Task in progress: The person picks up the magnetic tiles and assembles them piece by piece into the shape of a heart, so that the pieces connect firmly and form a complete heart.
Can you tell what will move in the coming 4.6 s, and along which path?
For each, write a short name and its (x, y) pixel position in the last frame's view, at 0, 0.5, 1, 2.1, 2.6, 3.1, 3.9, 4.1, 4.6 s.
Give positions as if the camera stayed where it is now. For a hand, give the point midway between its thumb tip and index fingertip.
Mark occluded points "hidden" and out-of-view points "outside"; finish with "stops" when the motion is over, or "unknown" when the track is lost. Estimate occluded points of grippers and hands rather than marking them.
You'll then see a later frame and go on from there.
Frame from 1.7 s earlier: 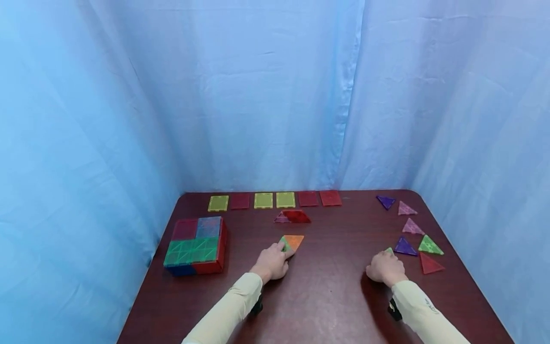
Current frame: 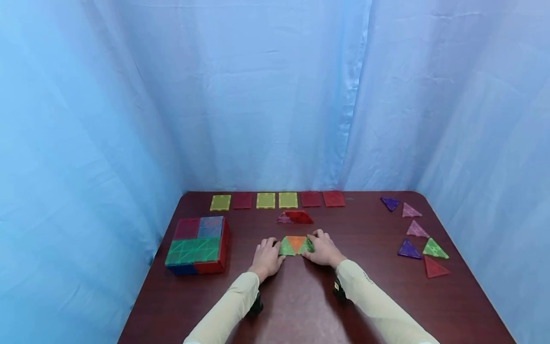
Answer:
green triangle tile: (287, 248) (287, 248) (285, 238) (286, 229) stops
orange triangle tile: (297, 243) (296, 243) (295, 236) (296, 227) stops
green triangle tile: (306, 247) (306, 247) (304, 239) (305, 230) stops
purple triangle tile: (408, 249) (408, 249) (408, 249) (408, 249) (408, 249) (373, 253) (316, 259) (297, 258) (291, 250)
left hand: (288, 249) (288, 243) (287, 233) (286, 231) (286, 230) (286, 230) (287, 253) (294, 258) (296, 259)
right hand: (309, 242) (309, 240) (309, 234) (312, 233) (326, 232) (406, 251) (323, 257) (306, 259) (299, 257)

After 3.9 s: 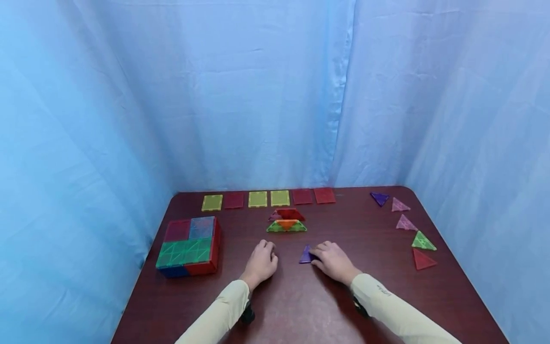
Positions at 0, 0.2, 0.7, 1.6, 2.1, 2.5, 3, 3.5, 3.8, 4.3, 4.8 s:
purple triangle tile: (308, 256) (289, 255) (283, 248) (282, 252) (282, 253) (283, 253) (286, 256) (284, 254) (276, 250) stops
pink triangle tile: (406, 224) (406, 224) (406, 224) (383, 226) (371, 227) (330, 241) (296, 251) (293, 249) (285, 246) stops
green triangle tile: (423, 242) (423, 242) (423, 242) (423, 242) (423, 242) (423, 242) (423, 242) (423, 242) (423, 242) (379, 242) (337, 241)
left hand: (279, 251) (286, 255) (288, 257) (286, 260) (286, 260) (288, 262) (292, 263) (293, 260) (286, 258) stops
right hand: (315, 254) (298, 257) (291, 254) unknown

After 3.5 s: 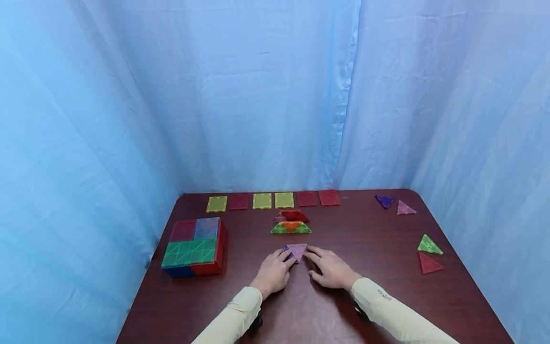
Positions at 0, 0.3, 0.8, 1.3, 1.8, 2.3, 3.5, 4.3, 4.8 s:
purple triangle tile: (288, 255) (280, 252) (280, 252) (280, 252) (282, 253) (283, 256) (281, 243) stops
pink triangle tile: (297, 250) (289, 248) (289, 248) (290, 248) (291, 249) (291, 250) (291, 241) stops
green triangle tile: (429, 246) (429, 246) (383, 245) (341, 244) (300, 254) (301, 255) (300, 243) stops
left hand: (297, 262) (289, 260) (289, 259) (289, 260) (291, 261) (285, 253) (281, 241) stops
right hand: (313, 258) (366, 237) unknown

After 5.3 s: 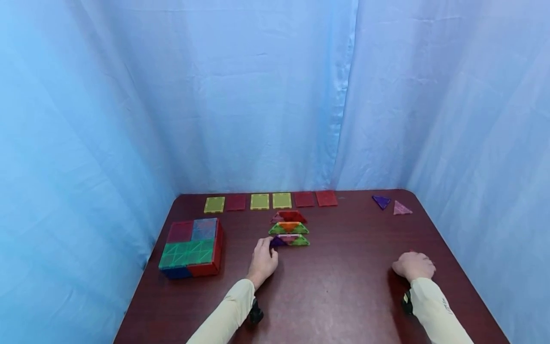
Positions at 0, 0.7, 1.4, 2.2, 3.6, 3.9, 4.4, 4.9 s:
red triangle tile: (382, 263) (323, 263) (289, 261) (280, 264) (279, 264) (279, 266) (283, 271) (289, 274)
purple triangle tile: (382, 202) (382, 202) (382, 202) (381, 200) (346, 243) (324, 256) (294, 267) (293, 267)
left hand: (278, 242) (286, 263) (294, 271) (282, 272) (282, 272) (283, 272) (289, 277) (295, 273)
right hand: (406, 258) (330, 262) (300, 266) (376, 213) (356, 245) (335, 258) (304, 268) (300, 268)

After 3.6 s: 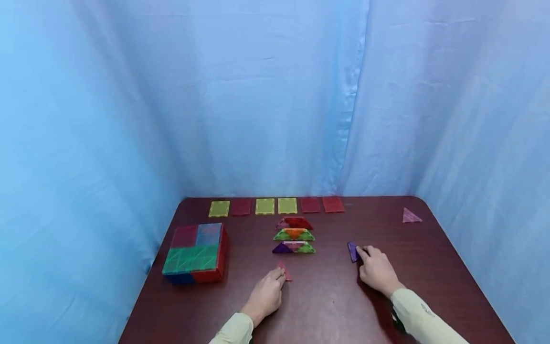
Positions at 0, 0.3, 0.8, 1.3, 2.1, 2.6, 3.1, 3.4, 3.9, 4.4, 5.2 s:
red triangle tile: (284, 272) (284, 273) (288, 278) (294, 281) (290, 280) (291, 281) (290, 281) (290, 280) (291, 281) (291, 282) (290, 267)
purple triangle tile: (353, 251) (330, 264) (300, 276) (298, 275) (299, 274) (299, 274) (299, 273) (300, 274) (299, 274) (298, 274) (297, 265)
pink triangle tile: (411, 217) (411, 217) (411, 217) (411, 217) (411, 217) (409, 216) (392, 225) (366, 249) (312, 275) (309, 281) (308, 268)
left hand: (287, 279) (288, 279) (294, 285) (300, 281) (297, 282) (296, 282) (295, 281) (296, 282) (296, 281) (294, 276) (293, 260)
right hand: (364, 253) (342, 267) (309, 276) (305, 276) (364, 246) (402, 220) (384, 233) (362, 258) (314, 283) (313, 276) (313, 262)

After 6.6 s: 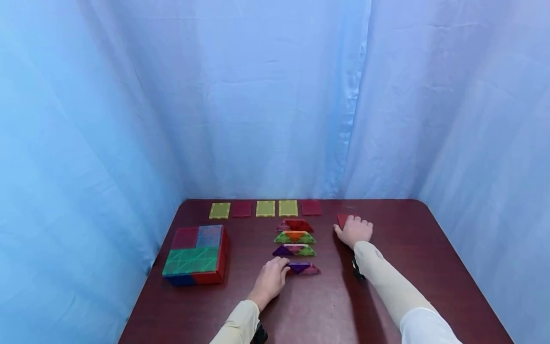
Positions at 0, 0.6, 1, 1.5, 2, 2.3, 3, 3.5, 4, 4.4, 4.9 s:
purple triangle tile: (283, 251) (283, 251) (283, 251) (283, 251) (283, 251) (284, 250) (287, 251) (298, 255) (304, 257) stops
pink triangle tile: (295, 249) (295, 249) (295, 249) (295, 249) (295, 249) (296, 248) (296, 248) (306, 253) (313, 255) stops
green triangle tile: (306, 251) (306, 251) (306, 251) (306, 251) (306, 251) (307, 252) (307, 252) (316, 256) (322, 258) stops
red triangle tile: (290, 270) (291, 271) (300, 278) (304, 281) (305, 282) (300, 281) stops
purple triangle tile: (299, 268) (299, 267) (311, 276) stops
pink triangle tile: (311, 270) (312, 270) (323, 279) stops
red square tile: (344, 220) (348, 239) (344, 256) (334, 267) stops
left hand: (294, 264) (296, 264) (306, 272) (310, 275) (311, 274) (300, 252) (293, 245) (301, 249) (310, 251) (307, 251) (277, 230)
right hand: (346, 223) (352, 236) (346, 253) (335, 263) stops

